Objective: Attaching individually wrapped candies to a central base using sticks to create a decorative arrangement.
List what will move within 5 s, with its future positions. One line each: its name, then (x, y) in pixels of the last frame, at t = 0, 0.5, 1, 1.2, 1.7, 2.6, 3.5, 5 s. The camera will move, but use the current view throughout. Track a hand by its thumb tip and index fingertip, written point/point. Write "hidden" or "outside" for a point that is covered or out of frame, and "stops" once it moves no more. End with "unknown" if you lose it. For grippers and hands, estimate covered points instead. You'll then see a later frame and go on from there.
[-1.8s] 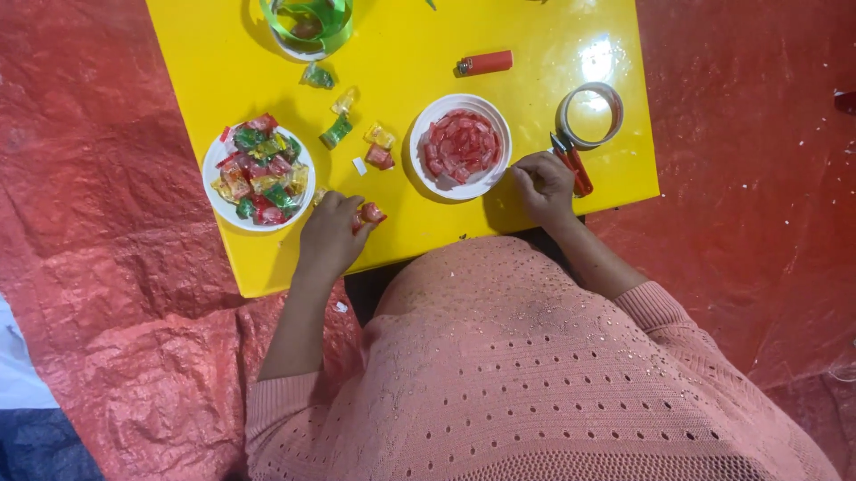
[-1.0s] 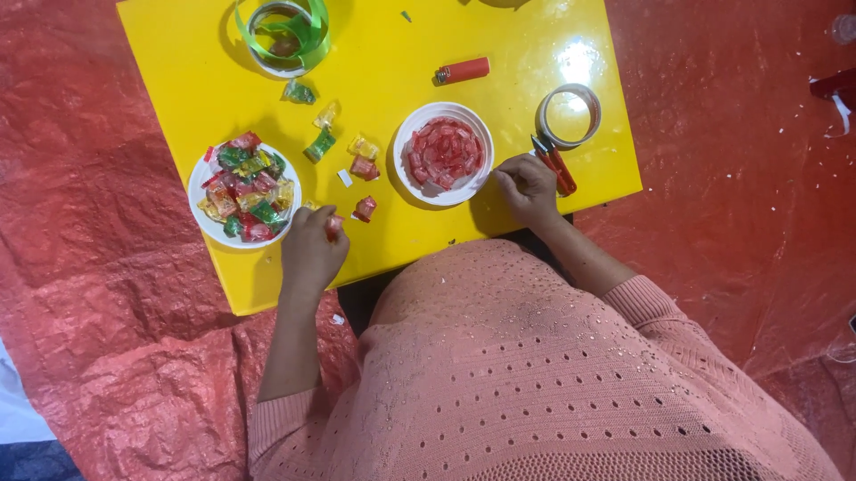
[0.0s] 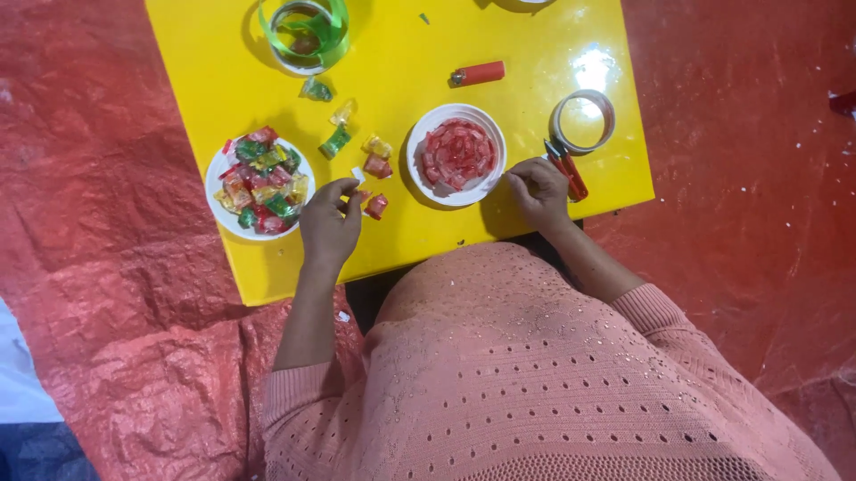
red wrapped candy: hidden hidden hidden hidden (255, 175) (243, 156) (382, 171) (490, 202)
left hand: (356, 194)/(358, 183) (240, 190)/(227, 180) (268, 180)/(250, 175) (263, 183)/(258, 184) (266, 181)/(257, 184) (255, 163)/(239, 144) (381, 171)/(375, 167) (481, 226)/(487, 218)
right hand: (509, 174)/(505, 174) (511, 175)/(507, 173) (512, 175)/(507, 171) (512, 174)/(507, 172) (512, 173)/(506, 172) (510, 173)/(506, 172) (507, 171)/(504, 174) (490, 208)/(481, 199)

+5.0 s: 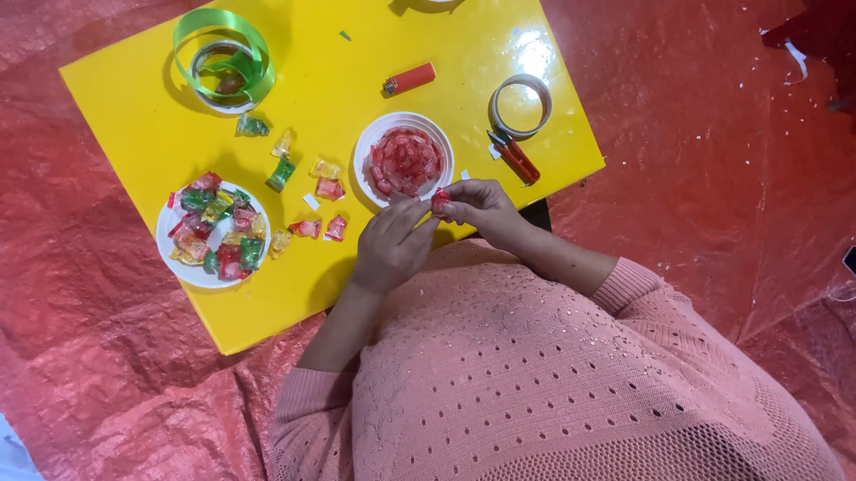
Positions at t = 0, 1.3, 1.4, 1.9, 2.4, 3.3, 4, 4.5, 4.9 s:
red wrapped candy: (440, 200) (439, 204) (440, 204) (442, 205) (450, 210) (437, 176) (436, 173) hidden hidden
left hand: (436, 226)/(439, 218) (433, 218)/(436, 199) (436, 220)/(437, 199) (436, 220)/(437, 203) (434, 216)/(434, 207) (434, 161)/(423, 136) (431, 159)/(423, 139) (431, 156)/(421, 136) (424, 150)/(409, 115)
right hand: (442, 206)/(432, 200) (444, 215)/(433, 197) (444, 214)/(433, 195) (454, 215)/(440, 202) (447, 223)/(442, 203) (442, 183)/(442, 176) (437, 176)/(438, 178) (440, 189)/(445, 177) (426, 208)/(444, 128)

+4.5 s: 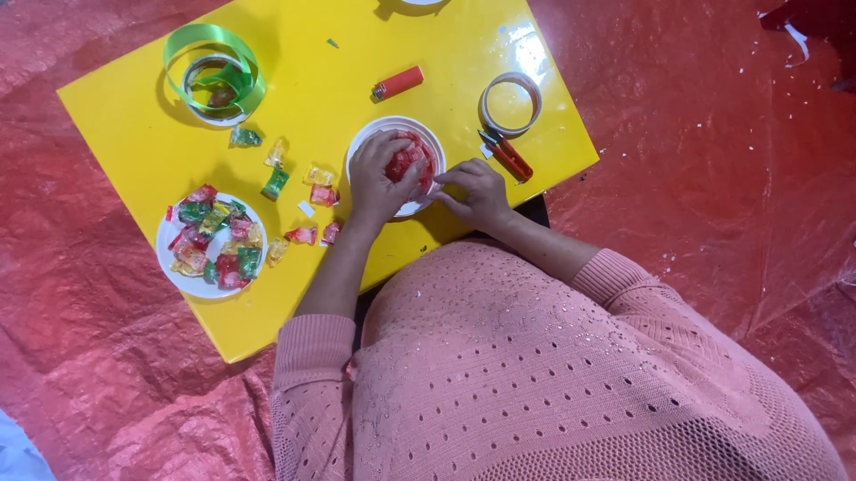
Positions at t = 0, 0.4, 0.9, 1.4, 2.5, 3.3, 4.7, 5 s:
left hand: (421, 162)/(410, 142) (413, 157)/(397, 123) (403, 149)/(392, 128) (388, 145)/(396, 147) (353, 160)/(347, 145) (204, 245)/(182, 241) (212, 255)/(180, 259) (212, 255)/(194, 258)
right hand: (432, 194)/(436, 181) (418, 213)/(432, 133) (391, 174)/(398, 116) (395, 156)/(387, 126) (436, 155)/(425, 123) (460, 180)/(447, 138) (460, 178)/(453, 138) (461, 179)/(455, 141)

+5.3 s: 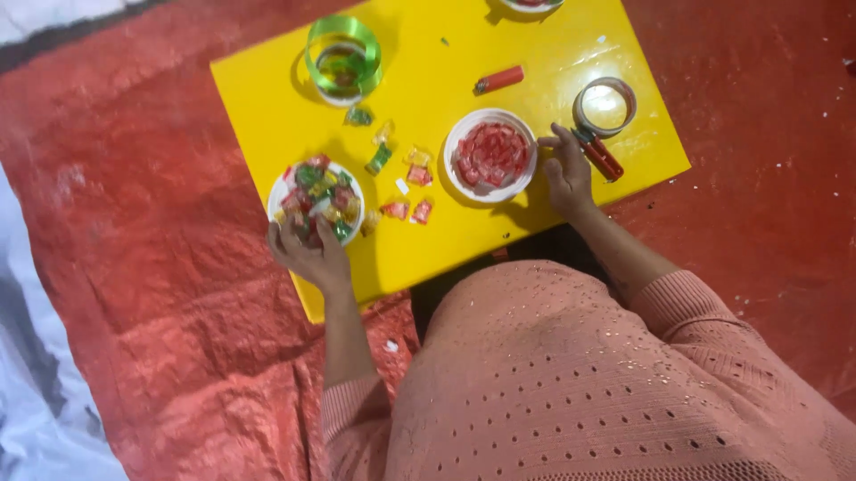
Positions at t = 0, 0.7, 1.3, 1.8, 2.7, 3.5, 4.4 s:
red wrapped candy: hidden hidden hidden hidden (300, 190) (356, 155) (440, 171)
left hand: (321, 218)/(292, 216) (320, 220)/(293, 219) (308, 221)/(294, 223) (305, 212)/(290, 210) (318, 206)/(307, 203) (370, 158)/(356, 145) (433, 166)/(429, 161)
right hand: (555, 160)/(554, 123) (549, 164)/(550, 126) (551, 163)/(555, 125) (572, 162)/(555, 129) (572, 164)/(543, 145) (571, 161)/(541, 145) (549, 160)/(537, 146)

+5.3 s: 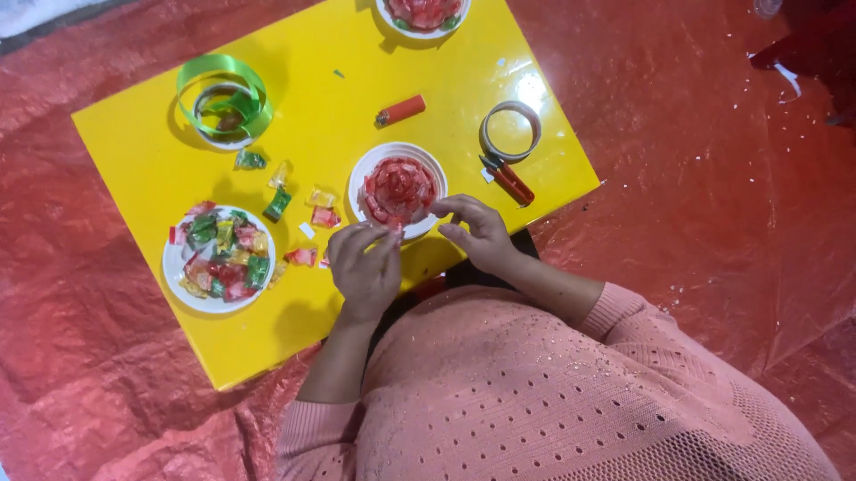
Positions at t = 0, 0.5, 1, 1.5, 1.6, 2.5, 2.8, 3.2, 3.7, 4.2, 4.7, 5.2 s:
red wrapped candy: (395, 227) (417, 236) (452, 215) (422, 213) (418, 214) hidden hidden hidden hidden hidden hidden hidden
left hand: (397, 234)/(402, 234) (415, 250)/(420, 250) (405, 238)/(396, 223) (401, 216)/(388, 176) (402, 217)/(388, 173) (413, 224)/(396, 171) (411, 225)/(384, 171) (405, 232)/(373, 178) (413, 238)/(383, 198) (419, 248)/(395, 224) (417, 212)/(390, 163) (433, 211)/(423, 168)
right hand: (441, 225)/(431, 207) (428, 243)/(411, 222) (459, 216)/(454, 205) (421, 216)/(426, 213) (418, 217)/(423, 213) (428, 216)/(433, 212) (434, 220)/(438, 214) (436, 222)/(441, 196) (432, 213)/(437, 171) (437, 205)/(430, 169) (433, 204)/(424, 173) (433, 201)/(424, 172)

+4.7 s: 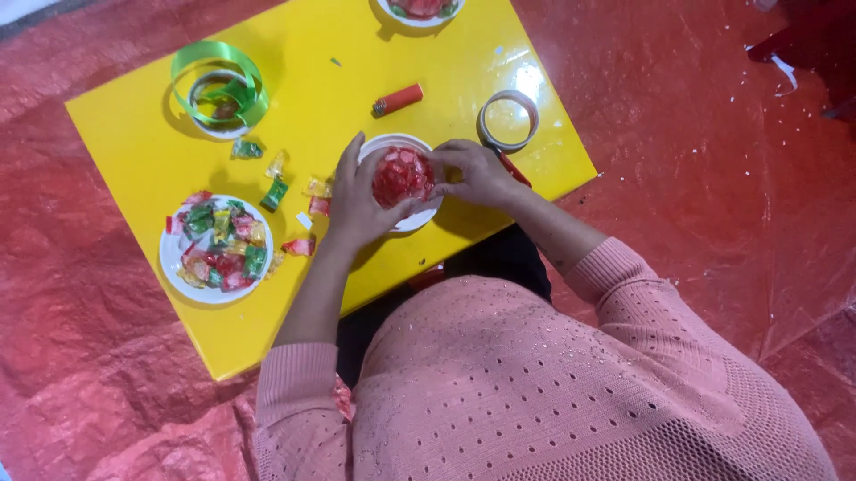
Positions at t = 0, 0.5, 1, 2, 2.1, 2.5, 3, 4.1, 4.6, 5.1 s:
left hand: (415, 199)/(388, 150) (431, 199)/(421, 155) (430, 200)/(420, 159) (431, 198)/(419, 153) (431, 197)/(419, 152) (391, 179)/(395, 129) (342, 201)/(338, 194) (209, 245)/(203, 241) (207, 241)/(195, 239) (171, 227)/(161, 225)
right hand: (431, 192)/(422, 161) (431, 189)/(422, 160) (430, 189)/(423, 162) (432, 188)/(425, 159) (432, 189)/(426, 158) (432, 187)/(427, 156) (437, 176)/(429, 152) stops

